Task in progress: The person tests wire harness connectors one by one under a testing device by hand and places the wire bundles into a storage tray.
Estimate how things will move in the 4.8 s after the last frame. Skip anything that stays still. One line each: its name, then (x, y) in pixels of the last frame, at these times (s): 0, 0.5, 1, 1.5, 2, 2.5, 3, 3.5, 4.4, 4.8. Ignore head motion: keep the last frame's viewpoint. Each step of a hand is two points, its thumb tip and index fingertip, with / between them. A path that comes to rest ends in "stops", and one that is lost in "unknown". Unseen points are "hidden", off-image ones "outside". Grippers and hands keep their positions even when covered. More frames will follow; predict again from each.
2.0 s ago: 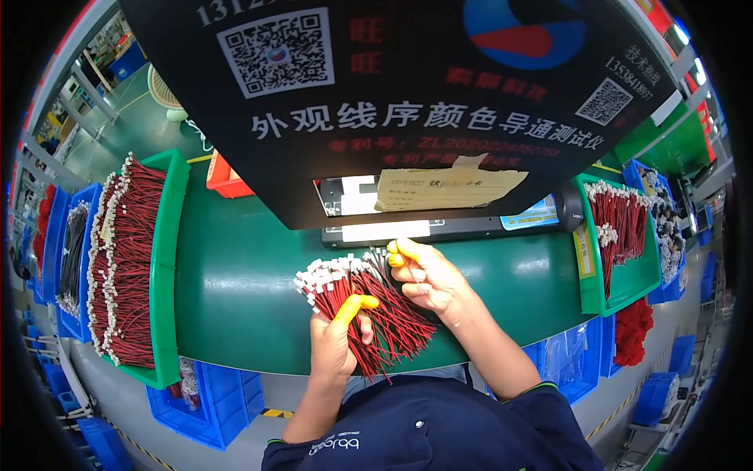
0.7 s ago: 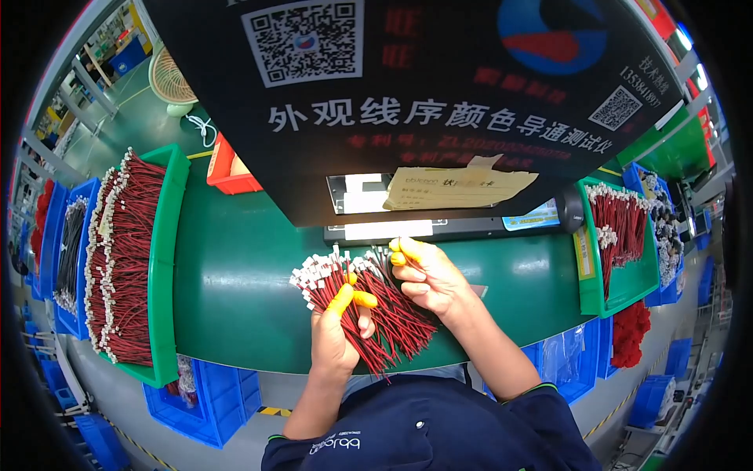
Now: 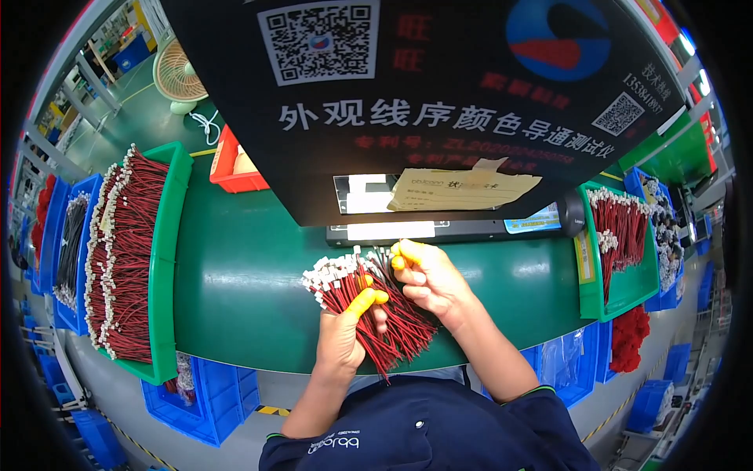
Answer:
bundle of red wires with white connectors: (348, 301) (360, 303) (352, 305) (319, 313) (327, 312) (327, 310) (329, 306) (348, 296) (349, 296) (314, 306)
left hand: (367, 289)/(368, 281) (376, 294)/(380, 286) (365, 299)/(371, 295) (332, 305)/(336, 295) (346, 305)/(348, 295) (346, 303)/(345, 294) (348, 296)/(353, 289) (365, 287)/(368, 277) (367, 288)/(370, 279) (332, 299)/(335, 291)
right hand: (403, 244)/(396, 256) (385, 265)/(382, 251) (405, 239)/(399, 254) (399, 258)/(400, 259) (387, 281)/(397, 281) (385, 283)/(396, 285) (408, 247)/(404, 260) (384, 270)/(387, 266) (376, 280)/(373, 282) (403, 273)/(401, 274)

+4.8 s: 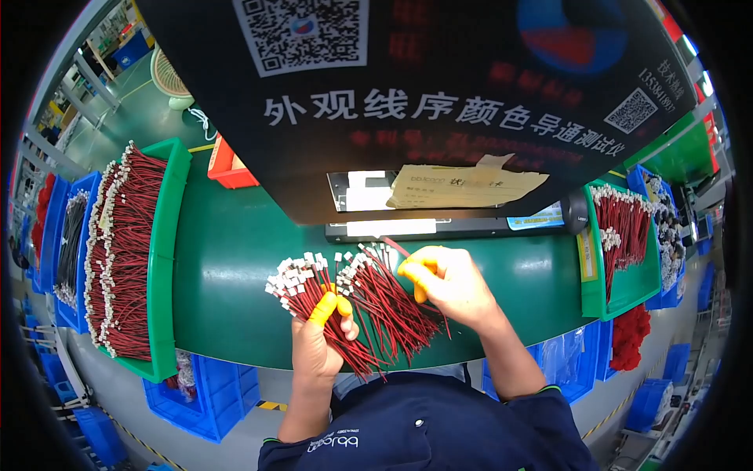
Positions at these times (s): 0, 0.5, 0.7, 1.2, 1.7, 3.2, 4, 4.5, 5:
bundle of red wires with white connectors: (313, 304) (338, 300) (336, 298) (350, 295) (344, 298) (344, 299) (325, 299) (275, 317) (274, 329)
loose bunch of red wires with white connectors: (388, 303) (388, 303) (388, 303) (388, 303) (388, 303) (388, 303) (388, 303) (380, 299) (442, 365)
left hand: (331, 297)/(334, 288) (359, 291)/(362, 280) (355, 289)/(357, 279) (369, 283)/(372, 274) (365, 285)/(363, 277) (366, 288)/(367, 280) (345, 287)/(349, 284) (279, 299)/(285, 292) (270, 309)/(274, 297)
right hand: (403, 270)/(401, 271) (404, 246)/(402, 257) (407, 241)/(405, 252) (388, 263)/(385, 271) (400, 249)/(393, 255) (408, 232)/(401, 249) (406, 236)/(405, 252) (363, 304)/(391, 263) (411, 381)/(401, 363)

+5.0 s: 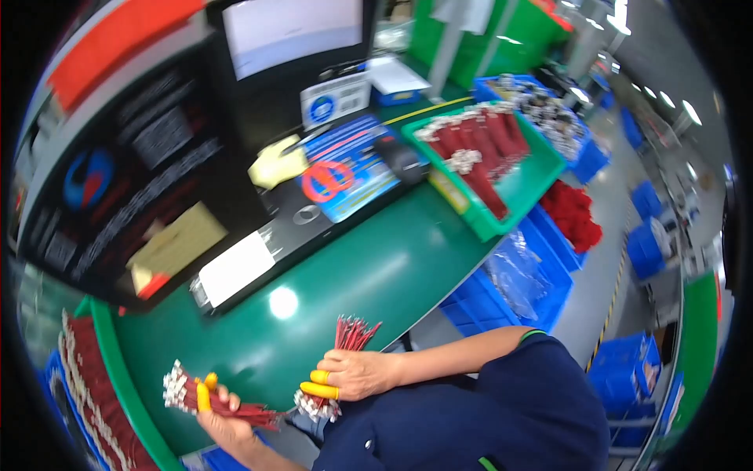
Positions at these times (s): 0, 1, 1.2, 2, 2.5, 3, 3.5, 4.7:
bundle of red wires with white connectors: (209, 400) (226, 357) (243, 347) (243, 345) (241, 346) (245, 349) (231, 353) (247, 345)
loose bunch of red wires with white connectors: (337, 367) (483, 184) (472, 178) stops
single red wire with white connector: hidden hidden hidden (240, 323) (246, 338) (246, 338) (246, 338) hidden
left hand: (197, 386)/(197, 377) (234, 349)/(226, 337) (247, 339)/(246, 332) (240, 331)/(244, 323) (242, 334)/(244, 327) (250, 337)/(250, 330) (239, 341)/(233, 333) (251, 330)/(250, 323)
right hand: (334, 392)/(314, 382) (495, 183)/(499, 179) (446, 174)/(444, 162) (248, 300)/(248, 305) (250, 313)/(249, 303) (246, 312)/(243, 311) (253, 288)/(253, 298) (246, 315)/(247, 316)

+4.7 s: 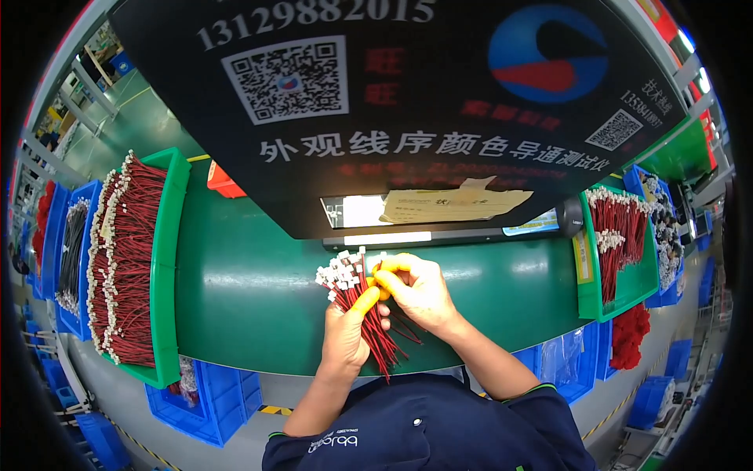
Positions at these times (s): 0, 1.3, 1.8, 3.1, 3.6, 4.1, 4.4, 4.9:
bundle of red wires with white connectors: (355, 301) (351, 306) (354, 305) (351, 309) (362, 311) (333, 307) (344, 307) (350, 308)
left hand: (371, 290)/(372, 281) (362, 294)/(364, 285) (368, 294)/(374, 287) (361, 292)/(369, 287) (373, 298)/(381, 291) (338, 289)/(357, 284) (363, 294)/(364, 287) (367, 294)/(369, 289)
right hand: (380, 275)/(376, 274) (405, 245)/(399, 257) (389, 271)/(383, 262) (408, 239)/(397, 250) (387, 266)/(382, 257) (403, 248)/(398, 258) stops

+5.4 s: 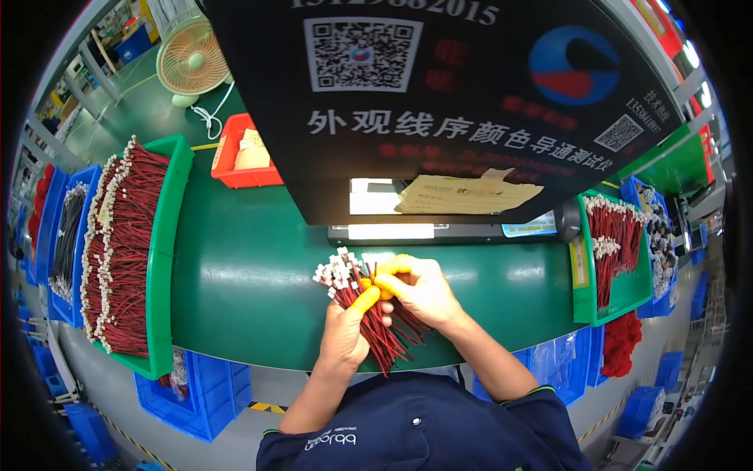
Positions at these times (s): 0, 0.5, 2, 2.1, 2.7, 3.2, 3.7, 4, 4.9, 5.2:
bundle of red wires with white connectors: (355, 301) (355, 303) (354, 303) (353, 303) (351, 304) (352, 302) (349, 302) (350, 301) (361, 303) (329, 307)
left hand: (371, 288)/(373, 281) (368, 288)/(371, 284) (371, 289)/(373, 280) (368, 285)/(372, 277) (366, 288)/(371, 282) (367, 288)/(373, 282) (360, 288)/(369, 281) (364, 289)/(370, 283) (371, 290)/(381, 287) (342, 297)/(351, 292)
right hand: (383, 271)/(379, 275) (407, 245)/(404, 257) (392, 270)/(388, 267) (391, 270)/(388, 274) (385, 271)/(380, 264) (405, 243)/(399, 255) (409, 238)/(402, 252) (394, 257)/(391, 264) (404, 243)/(397, 259) (414, 234)/(405, 250)

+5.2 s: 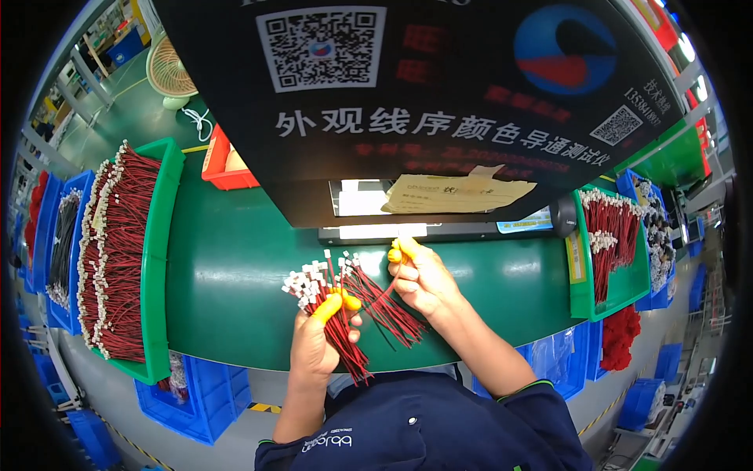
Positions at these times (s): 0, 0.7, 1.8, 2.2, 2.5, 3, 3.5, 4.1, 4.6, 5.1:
bundle of red wires with white connectors: (321, 309) (347, 306) (332, 295) (333, 297) (342, 295) (345, 295) (341, 296) (336, 296) (335, 296) hidden
single red wire with white connector: (391, 283) (414, 288) hidden hidden hidden hidden hidden hidden hidden hidden
single red wire with white connector: hidden hidden hidden hidden hidden hidden hidden (414, 286) (394, 286) (408, 287)
left hand: (335, 297)/(344, 292) (359, 292)/(367, 290) (349, 301)/(351, 293) (354, 292)/(357, 288) (359, 288)/(363, 283) (364, 289)/(367, 282) (358, 287)/(363, 281) (351, 289)/(356, 282) (350, 291)/(355, 284) unknown
right hand: (406, 232)/(397, 248) (399, 240)/(394, 250) (388, 266)/(388, 274) (403, 240)/(395, 251) (405, 240)/(396, 250) (384, 268)/(380, 263) (375, 276)/(372, 278) (400, 240)/(391, 253) stops

